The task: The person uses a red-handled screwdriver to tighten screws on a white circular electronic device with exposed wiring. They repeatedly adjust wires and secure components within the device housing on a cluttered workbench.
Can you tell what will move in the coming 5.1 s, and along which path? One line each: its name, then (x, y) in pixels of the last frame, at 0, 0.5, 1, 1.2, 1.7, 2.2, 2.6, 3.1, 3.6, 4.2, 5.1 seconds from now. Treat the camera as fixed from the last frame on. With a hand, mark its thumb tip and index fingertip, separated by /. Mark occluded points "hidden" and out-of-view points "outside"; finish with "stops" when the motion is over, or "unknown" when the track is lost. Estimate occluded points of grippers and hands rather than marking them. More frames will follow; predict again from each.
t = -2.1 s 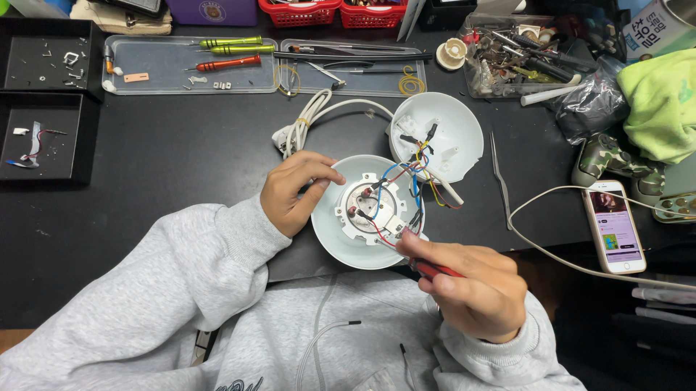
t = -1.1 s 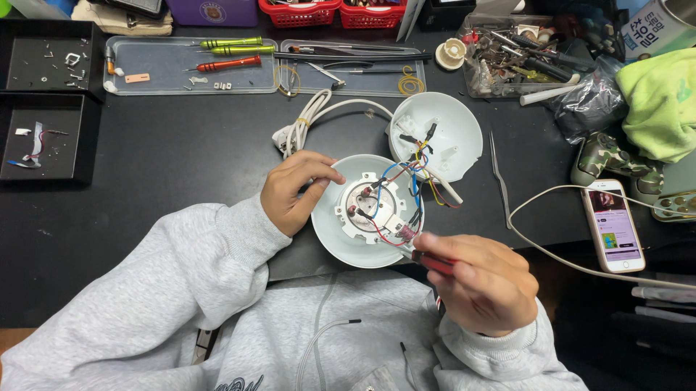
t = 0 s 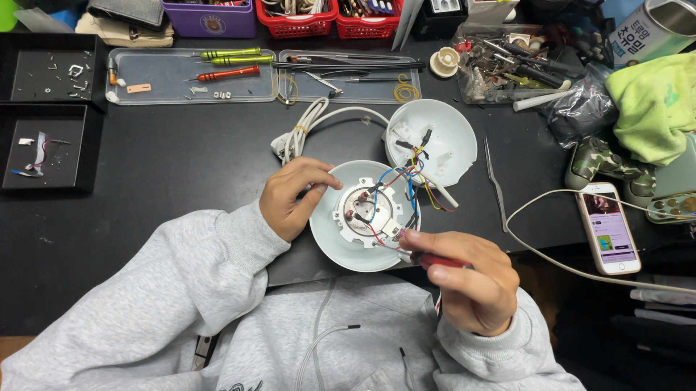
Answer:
left hand: (321, 183)/(337, 185) (320, 183)/(337, 186) (321, 183)/(337, 185) (321, 183)/(337, 185) (321, 183)/(337, 185) (322, 183)/(338, 185) (322, 183)/(338, 185) (322, 182)/(332, 178) (321, 184)/(332, 177) (319, 183)/(326, 173) (331, 192)/(340, 187)
right hand: (450, 276)/(434, 272) (425, 277)/(436, 281) (426, 271)/(438, 278) (443, 276)/(435, 282) (417, 281)/(439, 266) (431, 267)/(446, 267) (426, 274)/(453, 267) (445, 267)/(458, 249) (423, 268)/(457, 269) (426, 277)/(451, 275) (446, 260)/(466, 260)

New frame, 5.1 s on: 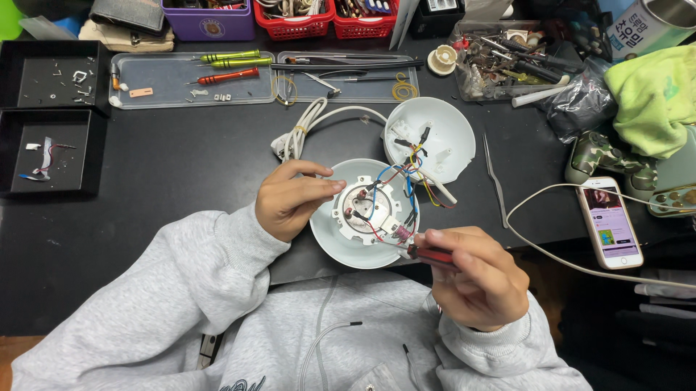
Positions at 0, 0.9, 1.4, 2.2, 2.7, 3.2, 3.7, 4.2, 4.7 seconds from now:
red-handled screwdriver: (431, 254) (426, 253) (436, 253) (483, 248) (487, 245) (482, 246) stops
left hand: (330, 191)/(338, 186) (377, 195)/(378, 192) (373, 242)/(357, 235) (369, 221)/(353, 239) (383, 228)/(362, 243) (381, 227)/(358, 249) (384, 231)/(360, 248) (376, 227)/(358, 251) (376, 226)/(356, 248)
right hand: (443, 257)/(462, 255) (433, 256)/(448, 257) (450, 261)/(440, 262) (508, 277)/(523, 262) (509, 269)/(521, 256) (505, 271)/(509, 256) (504, 259)/(506, 256) (509, 270)/(504, 256) (501, 268)/(499, 258)

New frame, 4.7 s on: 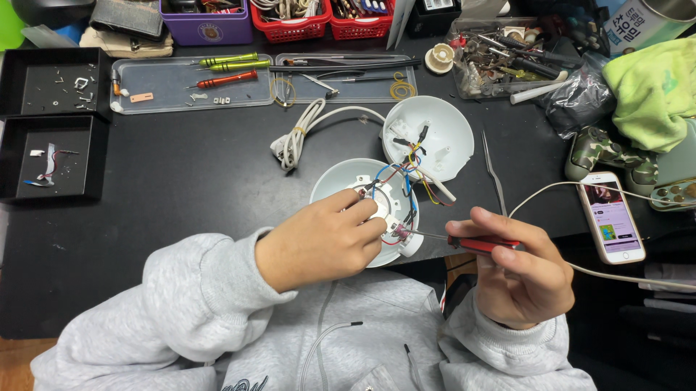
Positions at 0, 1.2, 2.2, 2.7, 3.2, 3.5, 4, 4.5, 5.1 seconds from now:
red-handled screwdriver: (474, 243) (469, 243) (463, 243) (463, 243) (465, 243) (465, 244) (461, 244) stops
left hand: (375, 225)/(355, 247) (374, 236)/(353, 256) (373, 231)/(357, 256) (295, 141)/(288, 160) (253, 121)/(252, 125) (250, 126)/(259, 126) (240, 122)/(253, 123) (239, 123)/(250, 119) (239, 125)/(250, 127)
right hand: (498, 265)/(496, 254) (487, 257)/(487, 254) (484, 261)/(481, 257) (487, 262)/(481, 256) (487, 259)/(481, 256) (486, 262)/(482, 257) (483, 260)/(478, 257) (478, 258)/(476, 255) (475, 254)/(474, 255)

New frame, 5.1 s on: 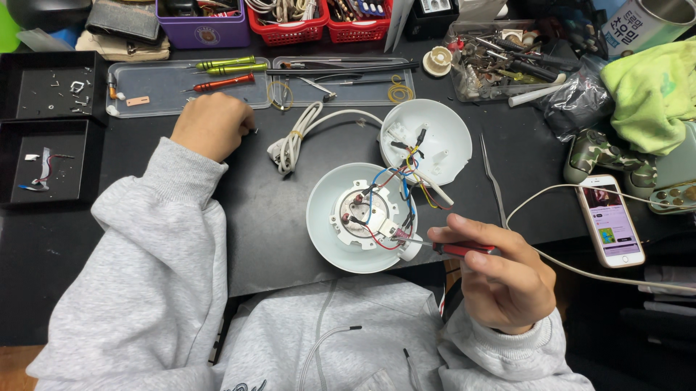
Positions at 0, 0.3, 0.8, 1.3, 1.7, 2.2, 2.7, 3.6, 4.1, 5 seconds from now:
red-handled screwdriver: (457, 250) (457, 249) (460, 250) (458, 247) (430, 238) (429, 240) (427, 237) (391, 242) (382, 243) (399, 234)
white circular device with wiring: (361, 218) (361, 218) (361, 218) (374, 221) (384, 224) (387, 224) stops
left hand: (236, 128)/(248, 130) (221, 127)/(246, 126) (291, 223)/(340, 173) (325, 248)/(345, 187) (348, 264)/(367, 190) (362, 286)/(384, 185) stops
right hand: (473, 259)/(471, 259) (474, 259)/(472, 259) (473, 258)/(479, 264) (468, 257)/(489, 257) (430, 249)/(460, 238) (422, 253)/(455, 236) (421, 249)/(453, 234) (391, 257)/(391, 247) (391, 248)/(384, 245) (400, 241)/(401, 216)

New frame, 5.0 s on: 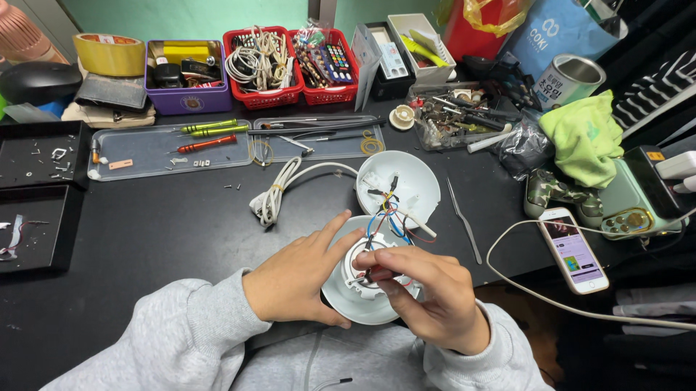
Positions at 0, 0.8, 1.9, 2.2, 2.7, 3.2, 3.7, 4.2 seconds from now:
red-handled screwdriver: (381, 274) (382, 276) (397, 291) (400, 293) (406, 290) (403, 286) (401, 298) (397, 293)
right hand: (383, 280)/(381, 256) (378, 278)/(384, 260) (405, 297)/(413, 288) (413, 301)/(413, 291) (403, 299)/(421, 294) (416, 296)/(426, 286) (396, 308)/(416, 305) (396, 312)/(408, 295)

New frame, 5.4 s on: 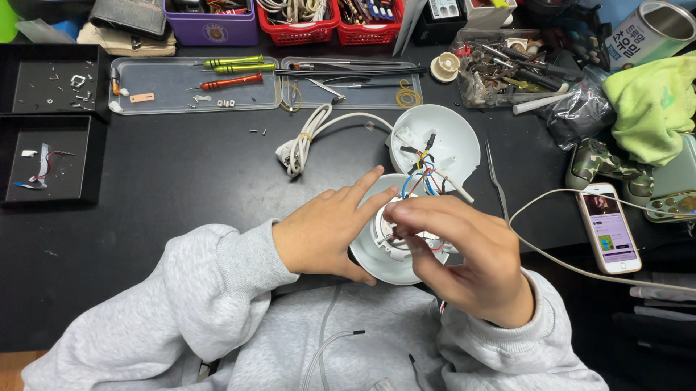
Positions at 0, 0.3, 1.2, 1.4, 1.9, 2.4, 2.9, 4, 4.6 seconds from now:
red-handled screwdriver: (405, 229) (400, 227) (411, 223) (411, 223) (408, 239) (417, 235) (420, 231) (423, 236) (425, 237)
left hand: (371, 287)/(396, 189) (371, 287)/(396, 189) (372, 287)/(397, 189) (372, 287)/(397, 190) (371, 290)/(401, 181) (375, 248)/(384, 198) (375, 243)/(378, 226) (376, 244)/(379, 235) (377, 246)/(378, 235)
right hand: (412, 228)/(401, 213) (392, 246)/(393, 232) (409, 239)/(407, 230) (418, 234)/(407, 232) (411, 258)/(403, 236) (430, 236)/(415, 230) (406, 244)/(409, 235) (417, 245)/(423, 241) (406, 249)/(411, 241)

